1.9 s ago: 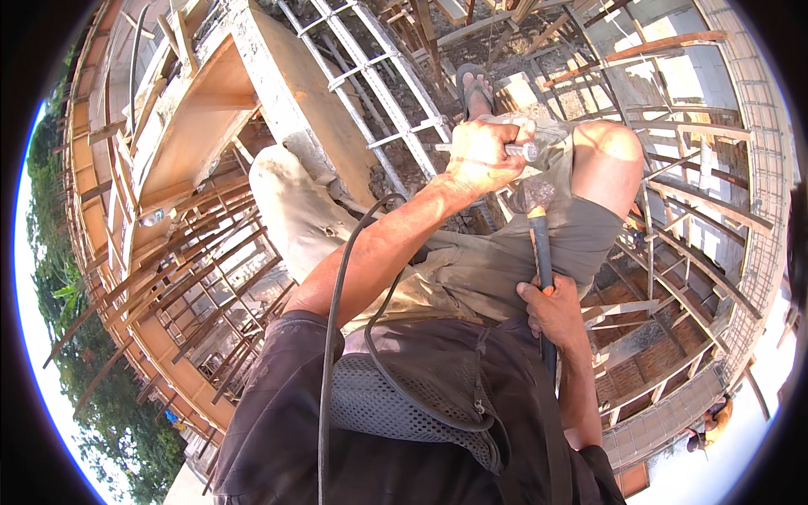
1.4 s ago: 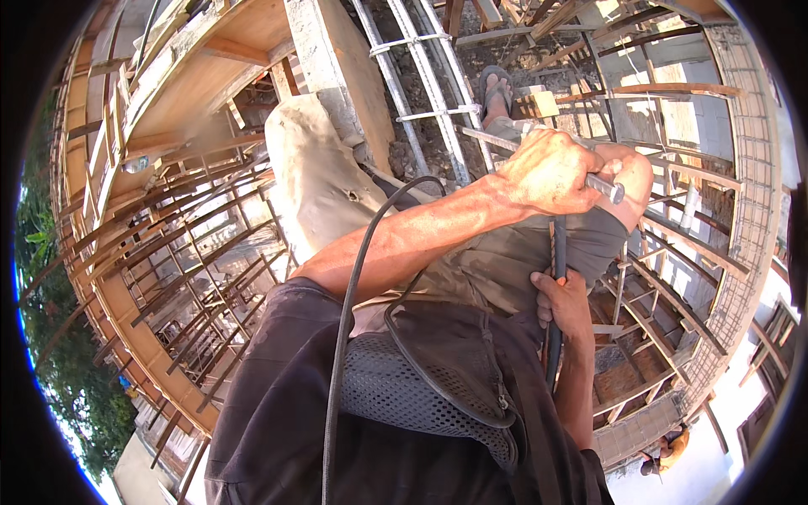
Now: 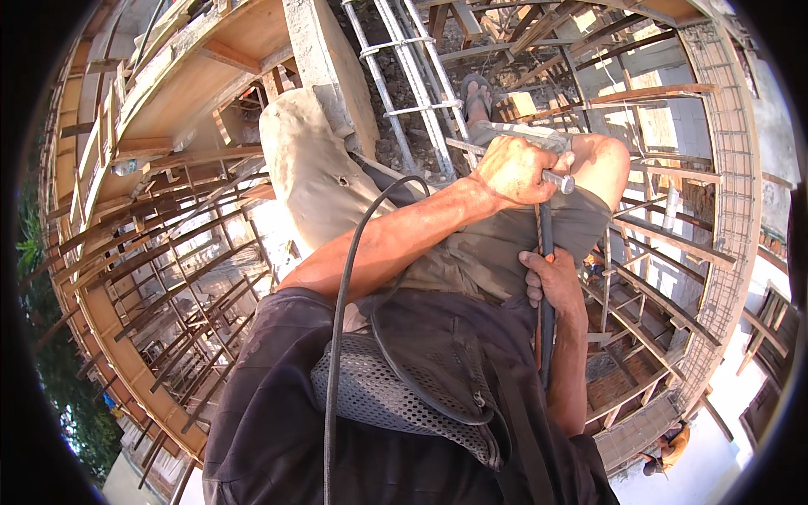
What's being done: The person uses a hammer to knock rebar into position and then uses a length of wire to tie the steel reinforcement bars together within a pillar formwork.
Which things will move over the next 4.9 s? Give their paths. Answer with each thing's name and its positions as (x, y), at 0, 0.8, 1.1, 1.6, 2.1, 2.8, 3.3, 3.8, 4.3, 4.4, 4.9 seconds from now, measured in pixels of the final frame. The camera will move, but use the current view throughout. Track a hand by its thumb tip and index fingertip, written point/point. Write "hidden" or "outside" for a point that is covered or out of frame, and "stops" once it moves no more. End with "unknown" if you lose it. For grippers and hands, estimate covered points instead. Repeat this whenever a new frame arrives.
hammer with black and orange handle: (547, 246) (601, 264) (687, 325) (673, 306) (668, 292) (568, 262) (555, 258) (553, 255) (567, 223) (570, 227) (573, 261)
steel rebar chisel rod: (511, 164) (514, 150) (511, 147) (506, 142) (503, 146) (490, 168) (495, 170) (484, 150) (478, 122) (476, 139) (494, 159)
left hand: (547, 174)/(549, 168) (549, 168)/(542, 160) (547, 167)/(544, 153) (540, 161)/(532, 149) (533, 165)/(523, 152) (515, 185)/(517, 174) (513, 203)/(523, 196) (521, 158)/(515, 157) (508, 129)/(501, 125) (499, 149)/(502, 137) (505, 177)/(524, 162)
right hand: (523, 254)/(535, 264) (575, 275)/(584, 286) (647, 286)/(639, 308) (623, 277)/(621, 299) (619, 273)/(618, 288) (543, 279)/(555, 291) (529, 271)/(542, 280) (530, 270)/(541, 278) (548, 242)/(561, 257) (541, 242)/(557, 259) (546, 272)/(560, 286)

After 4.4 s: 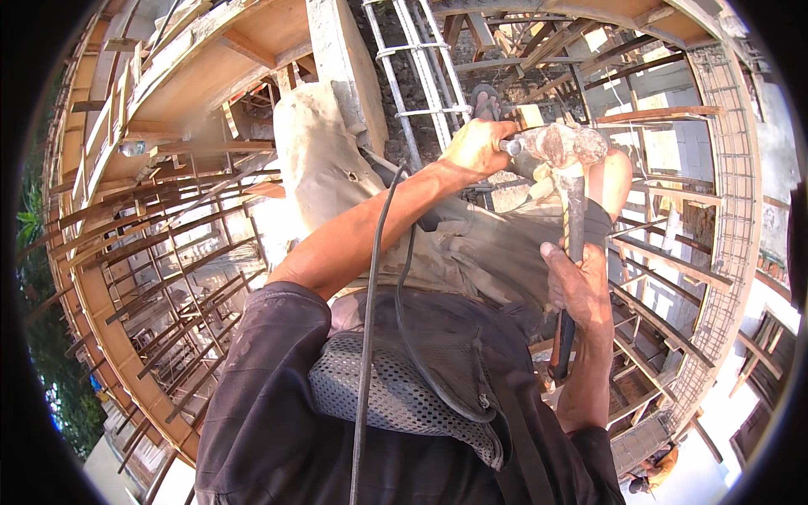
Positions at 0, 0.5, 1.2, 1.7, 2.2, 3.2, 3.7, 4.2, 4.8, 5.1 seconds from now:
hammer with black and orange handle: (573, 234) (575, 268) (689, 281) (727, 280) (662, 211) (735, 239) (676, 283) (618, 295) (755, 406) (681, 279)
steel rebar chisel rod: (486, 145) (502, 167) (503, 123) (516, 144) (510, 112) (535, 140) (514, 95) (463, 104) (366, 144) (370, 102)
left hand: (508, 156)/(511, 145) (512, 185)/(531, 172) (533, 121)/(525, 117) (542, 148)/(542, 138) (543, 111)/(541, 98) (572, 150)/(577, 131) outside unknown
right hand: (544, 247)/(560, 265) (548, 278)/(561, 292) (618, 262)/(619, 267) (685, 250)/(685, 286) (616, 215)/(620, 235) (703, 224)/(701, 255) (646, 269)/(643, 292) (591, 289)/(595, 313) (739, 362)/(707, 339) (603, 308)/(619, 318)

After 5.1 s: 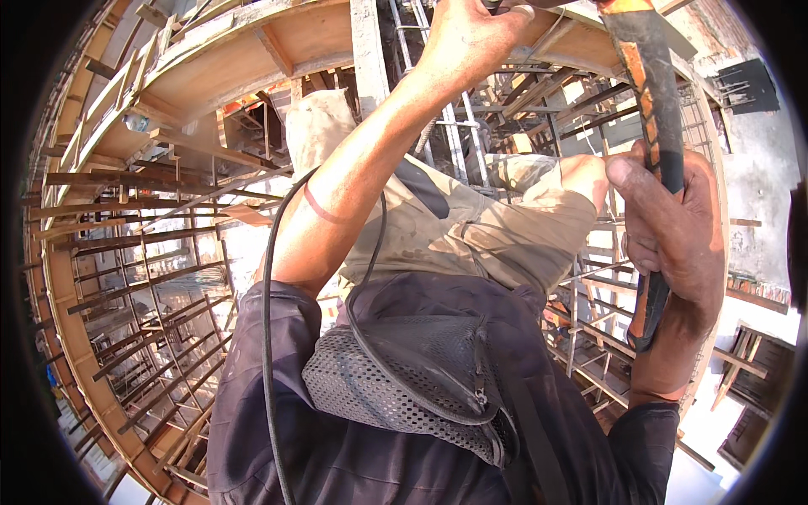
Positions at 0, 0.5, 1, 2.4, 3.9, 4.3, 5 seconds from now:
hammer with black and orange handle: (662, 133) (687, 129) (692, 138) (743, 277) (477, 257) (500, 273) (512, 321)
steel rebar chisel rod: (451, 76) (462, 75) (461, 76) (460, 91) hidden (609, 104) (605, 161)
left hand: (526, 0)/(516, 21) (531, 24)/(520, 39) (531, 42)/(517, 61) (530, 63)/(512, 73) unknown
right hand: (631, 156)/(640, 181) (670, 150)/(672, 170) (683, 154)/(669, 138) (744, 218)/(703, 177) (501, 296)/(511, 302) (550, 263)/(550, 278) (613, 125)/(597, 114)

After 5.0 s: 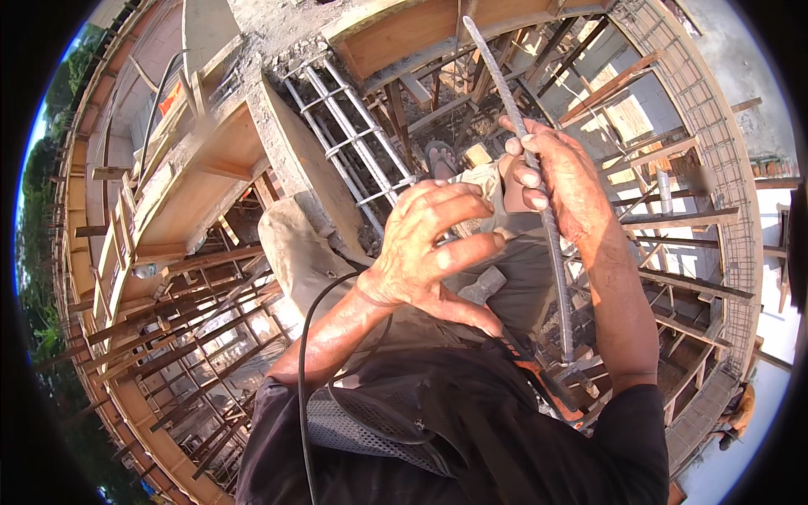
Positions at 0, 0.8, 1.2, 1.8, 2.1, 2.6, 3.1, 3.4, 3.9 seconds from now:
steel rebar chisel rod: (537, 183) (483, 148) (452, 148) (441, 130) (472, 131) (454, 136) (473, 144) (459, 139) (453, 137)
left hand: (492, 307)/(475, 229) (297, 106)/(270, 108) (327, 100)/(301, 96) (319, 100)/(295, 99) (316, 102)/(294, 102) (318, 101)/(297, 100) stops
right hand: (528, 136)/(509, 123) (467, 156)/(456, 157) (453, 154)/(450, 156) (444, 131)/(444, 131) (470, 132)/(471, 133) (441, 146)/(444, 144) (462, 150)/(467, 147) (443, 144)/(452, 145) (441, 145)/(449, 143)

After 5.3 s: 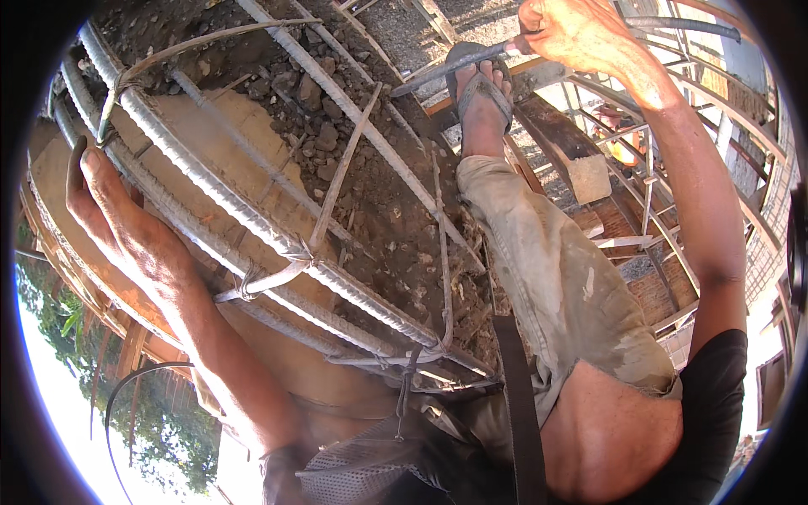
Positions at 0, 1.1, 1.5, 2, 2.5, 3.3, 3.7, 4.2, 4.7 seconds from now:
steel rebar chisel rod: (555, 35) (537, 31) (516, 43) (489, 21) (526, 11) (524, 40) (533, 52) (523, 58) (528, 60)
left hand: (92, 150)/(90, 149) (89, 160)/(98, 158) (81, 173)/(100, 155) (86, 165)/(106, 146) (84, 138)/(95, 142) (86, 149)/(96, 139) (90, 149)/(103, 141) (85, 161)/(101, 145) (73, 171)/(92, 141)
right hand: (537, 41)/(549, 36) (524, 39)/(538, 33) (505, 41)/(511, 36) (446, 24)/(437, 20) (507, 34)/(479, 22) (510, 49)/(492, 36) (535, 63)/(516, 50) (500, 77)/(491, 65) (503, 80)/(501, 68)

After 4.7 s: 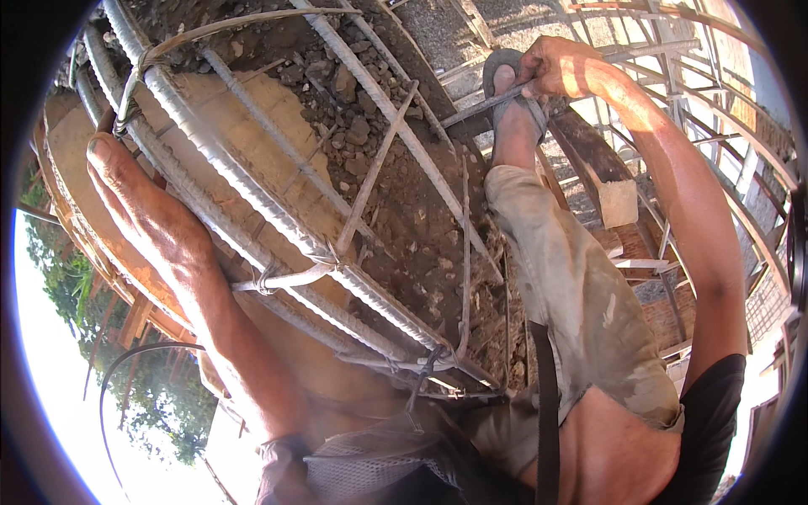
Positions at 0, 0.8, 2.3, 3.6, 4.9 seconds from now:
steel rebar chisel rod: (562, 73) (563, 13) (529, 46) (594, 75) (562, 106)
left hand: (92, 149)/(114, 119) (96, 154)/(119, 125) (152, 132)/(125, 120) (160, 98)/(132, 95) (119, 126)/(122, 117)
right hand: (536, 91)/(535, 79) (551, 29)/(559, 26) (519, 52)/(500, 42) (561, 79)/(555, 70) (514, 108)/(512, 95)

